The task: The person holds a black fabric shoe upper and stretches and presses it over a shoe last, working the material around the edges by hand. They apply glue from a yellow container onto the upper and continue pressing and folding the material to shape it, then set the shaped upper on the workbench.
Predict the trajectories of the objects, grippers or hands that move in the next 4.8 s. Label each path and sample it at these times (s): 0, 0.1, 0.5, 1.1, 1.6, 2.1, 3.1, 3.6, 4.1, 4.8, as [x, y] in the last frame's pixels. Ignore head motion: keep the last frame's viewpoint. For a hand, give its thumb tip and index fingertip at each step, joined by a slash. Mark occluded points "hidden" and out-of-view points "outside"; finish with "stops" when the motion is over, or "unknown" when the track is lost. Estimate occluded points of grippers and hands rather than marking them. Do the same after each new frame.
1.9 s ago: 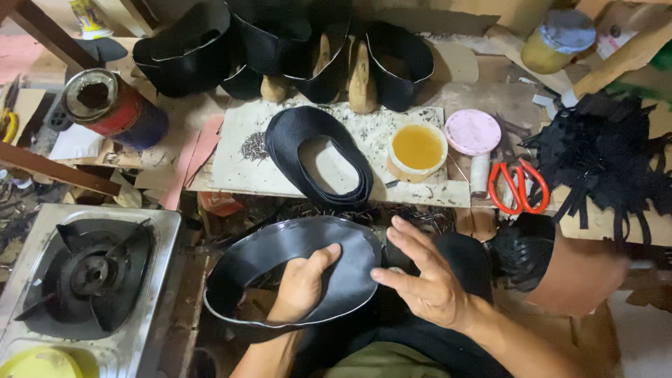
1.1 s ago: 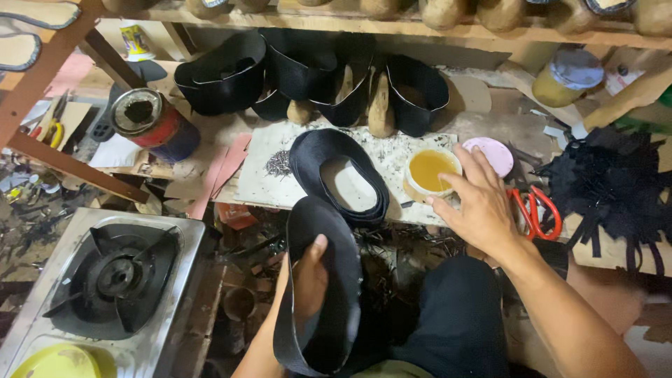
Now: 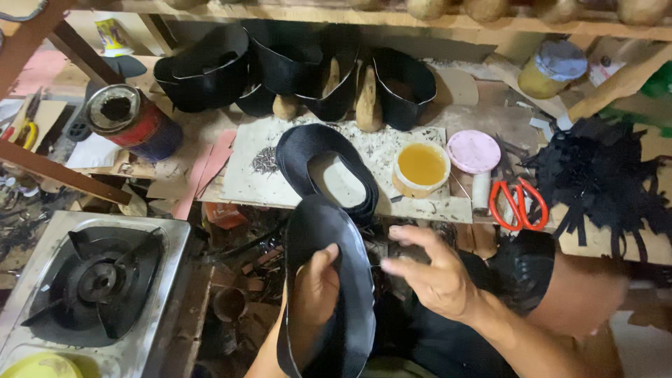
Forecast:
black fabric shoe upper: [328, 286] [333, 286] [332, 288] [341, 289] [338, 288] [318, 282] [327, 254] [328, 262] [300, 262] [387, 223]
left hand: [332, 250]/[348, 244] [332, 252]/[342, 245] [349, 259]/[350, 283] [361, 256]/[353, 286] [354, 254]/[344, 288] [356, 262]/[359, 272] [359, 249]/[373, 246] [361, 247]/[372, 247] [337, 240]/[344, 242] [343, 279]/[354, 266]
right hand: [396, 266]/[381, 257] [384, 280]/[379, 241] [408, 201]/[416, 167] [400, 280]/[380, 265] [403, 281]/[381, 273] [406, 237]/[404, 215] [396, 290]/[378, 285] [401, 300]/[375, 290] [383, 329]/[397, 266] [463, 294]/[504, 256]

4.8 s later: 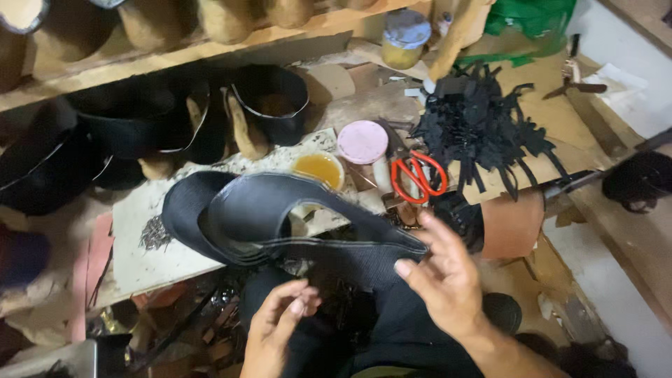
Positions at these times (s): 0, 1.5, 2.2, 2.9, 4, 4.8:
black fabric shoe upper: [313, 233] [341, 88] stops
black fabric shoe upper: [271, 103] [271, 103] [268, 96] [192, 95] [180, 100] [180, 100]
black fabric shoe upper: [226, 215] [226, 215] [226, 215] [226, 215] [246, 213] [288, 359]
left hand: [298, 302]/[304, 284] [300, 270]/[279, 235] [313, 303]/[305, 280] [329, 307]/[327, 290] [286, 269]/[281, 266] [307, 299]/[301, 294]
right hand: [402, 269]/[424, 218] [371, 186]/[366, 159] [288, 137]/[252, 80] [231, 128]/[175, 85] [378, 223]/[366, 194] [338, 278]/[327, 256]

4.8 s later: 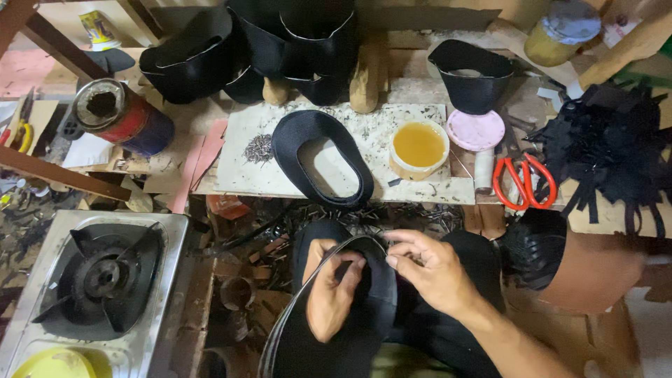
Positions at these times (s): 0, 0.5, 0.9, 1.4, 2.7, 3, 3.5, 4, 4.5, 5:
black fabric shoe upper: [331, 310] [313, 309] [307, 303] [304, 285] [339, 258] [326, 268] [308, 289] [334, 295] [340, 291] [331, 288]
left hand: [360, 266]/[356, 259] [378, 281]/[368, 272] [355, 279]/[347, 254] [347, 277]/[339, 248] [363, 274]/[364, 242] [350, 269]/[350, 232] [341, 266]/[335, 229] [364, 264]/[358, 223] [360, 258]/[353, 221] [349, 252]/[338, 214]
right hand: [391, 261]/[387, 236] [395, 274]/[391, 242] [395, 249]/[394, 227] [422, 180]/[429, 151] [419, 269]/[385, 261] [416, 267]/[389, 260] [424, 180]/[433, 150] [398, 270]/[374, 251] [394, 283]/[372, 267] [401, 286]/[376, 270]

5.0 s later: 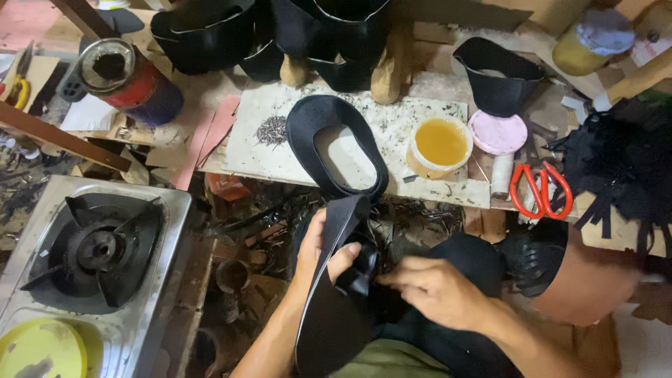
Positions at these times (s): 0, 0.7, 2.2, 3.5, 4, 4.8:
black fabric shoe upper: [336, 283] [375, 283] [305, 280] [308, 284] [345, 288] [338, 284]
left hand: [356, 249]/[348, 209] [361, 255]/[348, 237] [363, 248]/[377, 242] [353, 248]/[366, 243] [366, 246]/[378, 240] [349, 227]/[366, 224]
right hand: [404, 287]/[380, 268] [378, 258]/[393, 211] [405, 262]/[383, 240] [427, 219]/[429, 204] [411, 274]/[384, 256] [408, 272]/[388, 263]

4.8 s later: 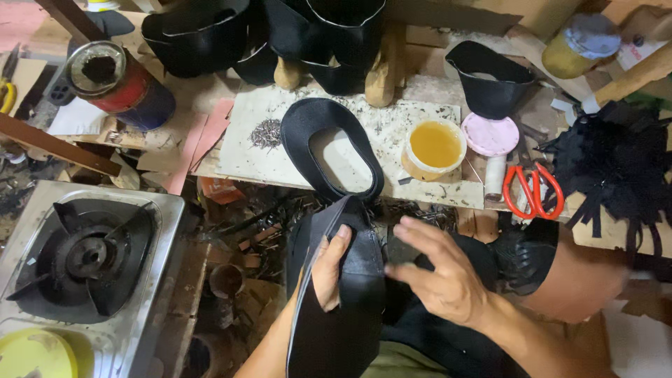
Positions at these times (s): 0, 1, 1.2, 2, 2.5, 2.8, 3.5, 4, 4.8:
black fabric shoe upper: [336, 288] [316, 284] [333, 284] [336, 276] [325, 273] [322, 278] [327, 275] [320, 265] [315, 241]
left hand: [346, 230]/[363, 227] [318, 213]/[345, 231] [333, 212]/[361, 229] [315, 209]/[335, 206] [346, 250]/[352, 256] [346, 253]/[354, 253] [350, 248]/[369, 236] [348, 236]/[365, 225] [360, 235]/[374, 232]
right hand: [405, 274]/[385, 265] [421, 210]/[424, 199] [392, 276]/[378, 250] [387, 275]/[378, 245] [421, 186]/[432, 152] [429, 201]/[436, 185] [413, 271]/[391, 266] [406, 271]/[384, 263] [418, 195]/[422, 163]

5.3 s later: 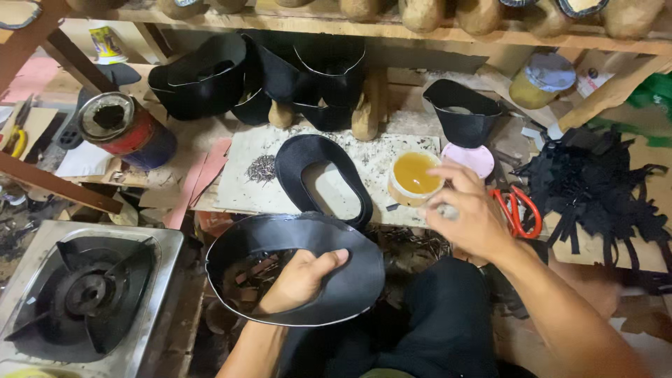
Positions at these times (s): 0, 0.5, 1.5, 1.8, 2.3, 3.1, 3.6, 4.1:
black fabric shoe upper: [295, 270] [309, 278] [301, 285] [314, 302] [316, 294] [329, 297] [330, 293] [310, 293]
left hand: [342, 253]/[354, 266] [358, 270]/[373, 261] [351, 264]/[366, 264] [369, 289]/[375, 295] [324, 247]/[338, 241] [342, 261]/[364, 254] [337, 256]/[350, 252] [333, 262]/[326, 290]
right hand: [422, 219]/[424, 205] [409, 273]/[390, 271] [404, 275]/[390, 276] [399, 245]/[379, 245] [413, 203]/[423, 180] [402, 256]/[382, 253] [379, 272]/[373, 238] [414, 210]/[422, 192]

